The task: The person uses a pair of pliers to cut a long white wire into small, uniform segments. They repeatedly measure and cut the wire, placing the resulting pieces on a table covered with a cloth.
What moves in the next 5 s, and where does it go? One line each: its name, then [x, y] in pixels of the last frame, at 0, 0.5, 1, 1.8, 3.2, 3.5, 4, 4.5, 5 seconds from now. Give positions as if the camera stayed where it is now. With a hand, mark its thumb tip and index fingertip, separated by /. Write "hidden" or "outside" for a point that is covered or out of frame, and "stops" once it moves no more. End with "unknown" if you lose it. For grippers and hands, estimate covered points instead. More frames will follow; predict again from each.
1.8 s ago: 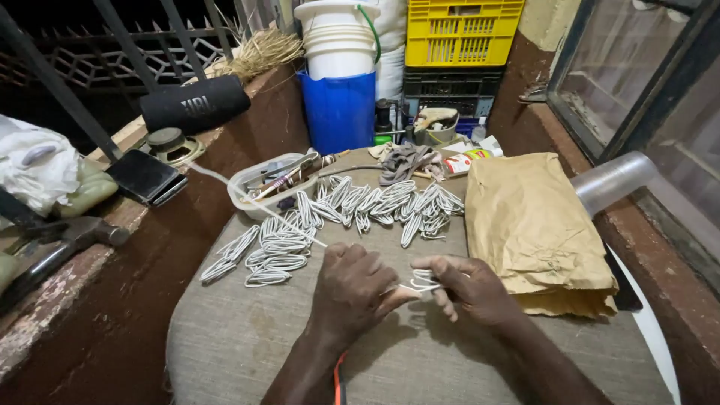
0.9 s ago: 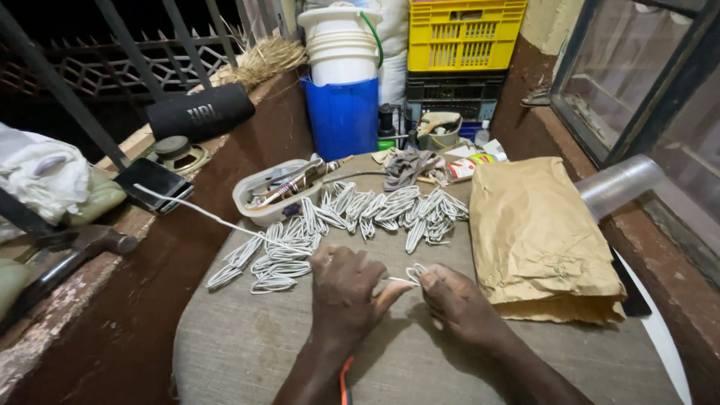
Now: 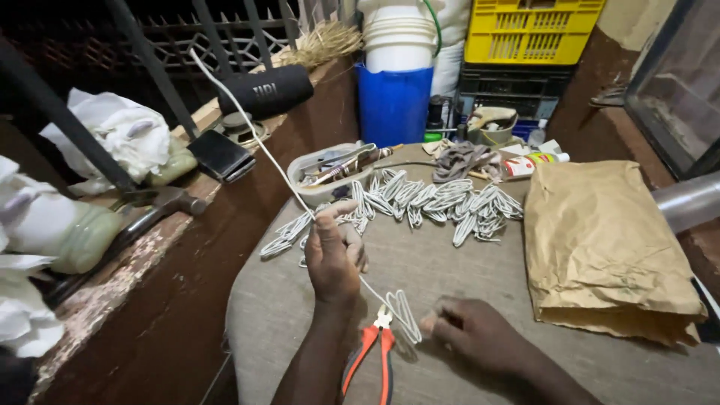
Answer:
long white wire with folded end: [311, 214] [400, 243] [401, 322] [376, 320] [377, 325] [380, 327] [388, 327] stops
orange-handled pliers: [377, 343] [394, 348] [586, 376] [622, 384] [572, 365] [571, 373] [582, 377] [607, 388] [611, 394]
left hand: [320, 218]/[357, 207] [396, 263]/[381, 288] [398, 336]/[393, 316] [501, 331]/[499, 332] [519, 327]/[525, 314] [520, 344]/[533, 323] [533, 340]/[535, 329] [527, 340]/[535, 325] [526, 346]/[530, 336]
right hand: [422, 322]/[441, 346] [413, 359]/[425, 348] [550, 396]/outside outside [521, 368]/[552, 356] [522, 373]/[543, 344] [528, 385]/[565, 338] [533, 360]/[536, 354] [532, 375]/outside

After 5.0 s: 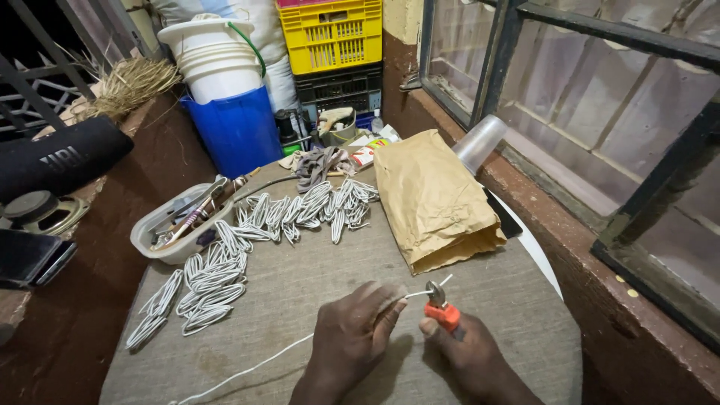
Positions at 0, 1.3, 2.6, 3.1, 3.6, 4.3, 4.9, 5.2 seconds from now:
orange-handled pliers: [443, 313] [431, 322] [437, 327] [430, 328] [430, 323] [422, 315] [427, 314] [425, 330]
left hand: [402, 304]/[403, 294] [403, 301]/[405, 297] [394, 304]/[392, 305] [394, 301]/[389, 305] [397, 298]/[393, 303] [395, 303]/[392, 290] [386, 300]/[384, 299] [393, 305]/[393, 297]
right hand: [421, 322]/[440, 346] [417, 335]/[418, 306] [423, 336]/[417, 365] [416, 338]/[423, 360] [419, 339]/[425, 332] [412, 333]/[411, 324] [410, 328]/[412, 314] [414, 337]/[410, 365]

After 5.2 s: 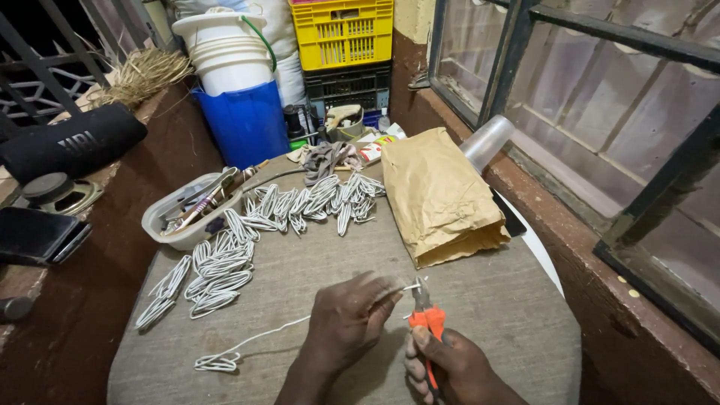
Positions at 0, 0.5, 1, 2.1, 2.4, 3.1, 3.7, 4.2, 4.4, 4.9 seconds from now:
long white wire with folded end: [290, 324] [294, 326] [297, 319] [300, 338] [299, 339] [293, 341] [290, 352] [285, 363] [282, 368] [279, 375]
orange-handled pliers: [428, 321] [432, 317] [429, 314] [426, 306] [427, 304] [437, 302] [431, 315] [428, 307] stops
left hand: [398, 294]/[398, 286] [389, 298]/[397, 284] [387, 294]/[394, 272] [399, 295]/[400, 277] [398, 296]/[402, 278] [396, 294]/[392, 296] [392, 294]/[397, 286] [396, 297]/[400, 296] stops
right hand: [417, 327]/[412, 354] [418, 329]/[435, 339] [427, 338]/[414, 326] [413, 319]/[406, 303] [413, 318]/[412, 310] [425, 314]/[422, 308] [423, 332]/[419, 317] [416, 324]/[415, 313] [414, 322]/[423, 319] [412, 322]/[418, 324]

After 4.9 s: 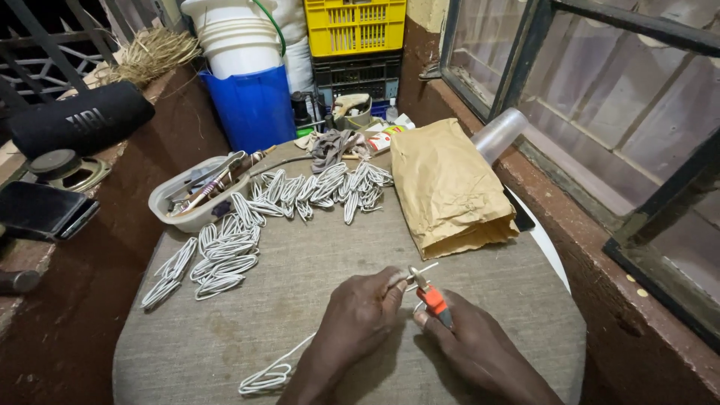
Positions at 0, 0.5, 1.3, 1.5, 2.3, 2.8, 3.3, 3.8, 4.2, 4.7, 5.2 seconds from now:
long white wire with folded end: [283, 360] [287, 335] [289, 318] [283, 323] [289, 328] [311, 358] [327, 345] [316, 349] [331, 349] [330, 350] [325, 333]
orange-handled pliers: [432, 299] [413, 270] [416, 264] [409, 264] [422, 278] [437, 264] [440, 252] [431, 265] stops
left hand: [401, 286]/[404, 292] [379, 263]/[383, 251] [381, 267]/[376, 261] [364, 278]/[362, 268] [367, 270]/[362, 262] [386, 271]/[381, 276] [404, 247]/[404, 259] [393, 257]/[392, 264] [400, 254]/[403, 275] [402, 256]/[404, 275] [401, 262]/[399, 268]
right hand: [417, 313]/[423, 316] [400, 282]/[399, 301] [402, 283]/[417, 292] [398, 280]/[393, 278] [432, 298]/[454, 296] [427, 287]/[443, 290] [442, 287]/[442, 272] [432, 287]/[422, 275] [432, 287]/[440, 292] [432, 290]/[438, 275] [435, 288]/[439, 270]

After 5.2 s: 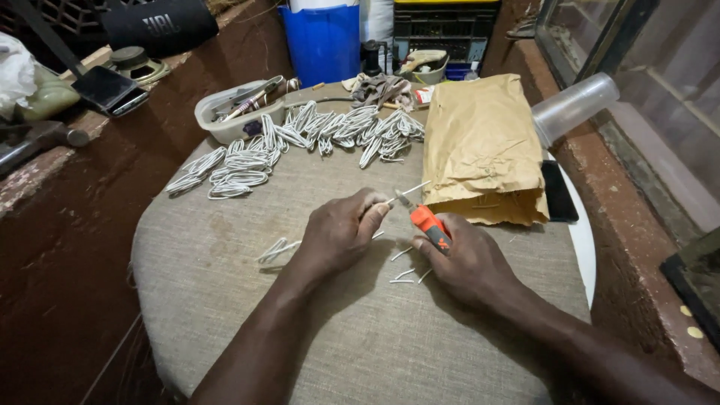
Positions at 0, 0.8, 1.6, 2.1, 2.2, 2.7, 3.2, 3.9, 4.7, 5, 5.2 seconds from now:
long white wire with folded end: [283, 249] [290, 246] [290, 263] [290, 262] [291, 260] [288, 244] [375, 204] [389, 209] [388, 207] [383, 211] [373, 206]
orange-handled pliers: [425, 220] [422, 225] [418, 232] [418, 231] [417, 229] [420, 227] [421, 233] [419, 232] [417, 230] [412, 241] [415, 235]
left hand: [380, 205]/[382, 213] [372, 207]/[389, 208] [384, 213]/[378, 238] [386, 214]/[383, 237] [386, 212]/[383, 235] [381, 214]/[387, 212] [362, 218]/[375, 220] [388, 215]/[379, 236] [390, 207]/[379, 231] [386, 215]/[385, 232] [374, 210]/[385, 222]
right hand: [417, 246]/[432, 232] [422, 258]/[435, 265] [414, 256]/[434, 258] [402, 252]/[424, 258] [405, 252]/[426, 258] [409, 248]/[420, 265] [423, 266]/[428, 267] [407, 257]/[427, 260] [402, 255]/[418, 259] [402, 260]/[398, 285] [406, 262]/[422, 290]

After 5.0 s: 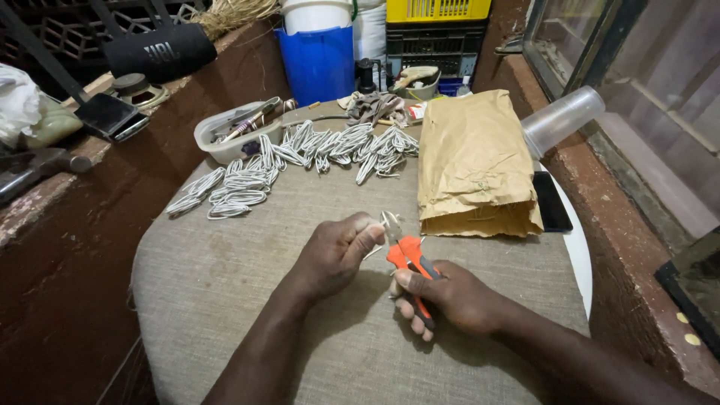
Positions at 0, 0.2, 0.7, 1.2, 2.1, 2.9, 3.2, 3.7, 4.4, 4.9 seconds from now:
long white wire with folded end: [377, 226] [367, 222] [359, 214] [378, 220] [367, 240] [365, 232] [368, 234] [375, 239] [375, 241] [373, 232]
orange-handled pliers: [406, 255] [409, 249] [413, 252] [416, 245] [417, 234] [410, 249] [408, 252] [405, 255] [406, 256] [411, 248]
left hand: [379, 231]/[379, 247] [367, 226]/[379, 237] [359, 226]/[374, 235] [371, 224]/[383, 243] [386, 250]/[385, 243] [378, 242]/[375, 244] [375, 243]/[374, 230] [378, 259]/[374, 198] [381, 257]/[379, 202] [379, 249]/[367, 234]
right hand: [396, 274]/[394, 300] [401, 277]/[417, 304] [419, 281]/[434, 288] [411, 275]/[431, 276] [402, 261]/[411, 252] [409, 277]/[420, 282] [411, 286]/[418, 287] [394, 280]/[407, 278] [398, 278]/[401, 276] [392, 273]/[404, 272]

